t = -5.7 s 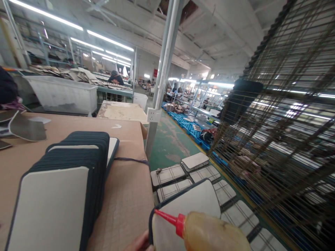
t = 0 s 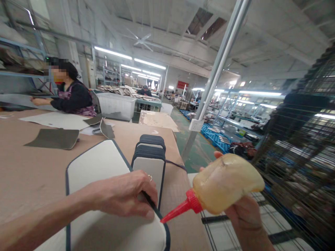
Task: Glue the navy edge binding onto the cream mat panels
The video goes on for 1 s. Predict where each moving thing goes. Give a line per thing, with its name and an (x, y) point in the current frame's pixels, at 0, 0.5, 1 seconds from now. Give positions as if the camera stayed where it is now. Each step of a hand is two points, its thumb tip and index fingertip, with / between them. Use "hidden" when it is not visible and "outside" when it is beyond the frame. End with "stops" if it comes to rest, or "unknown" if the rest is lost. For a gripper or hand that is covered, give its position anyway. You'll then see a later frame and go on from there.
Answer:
glue bottle with red nozzle: (224, 183) (216, 188) (217, 194)
cream mat panel with navy edge: (113, 213) (114, 221) (108, 229)
left hand: (154, 220)/(156, 222) (153, 236)/(152, 237) (156, 247)/(151, 244)
right hand: (227, 188)/(227, 157) (221, 190)/(210, 163) (226, 197)/(215, 166)

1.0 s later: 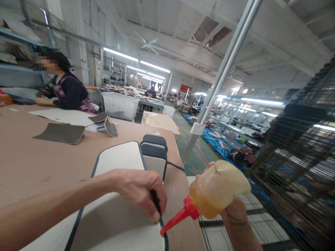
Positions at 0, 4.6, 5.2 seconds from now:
glue bottle with red nozzle: (216, 190) (218, 195) (210, 184)
cream mat panel with navy edge: (119, 213) (129, 193) (137, 194)
left hand: (161, 230)/(156, 229) (141, 159)/(135, 166) (140, 167)/(140, 173)
right hand: (224, 192)/(215, 166) (215, 198)/(226, 188) (212, 190)/(217, 174)

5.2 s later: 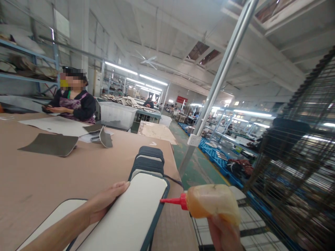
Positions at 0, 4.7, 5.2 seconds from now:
glue bottle with red nozzle: (209, 202) (206, 226) (213, 199)
cream mat panel with navy edge: (131, 216) (88, 244) (113, 241)
left hand: (135, 183)/(135, 191) (71, 175)/(65, 182) (123, 170)/(114, 177)
right hand: (212, 210)/(216, 191) (205, 230)/(194, 201) (217, 207)/(217, 184)

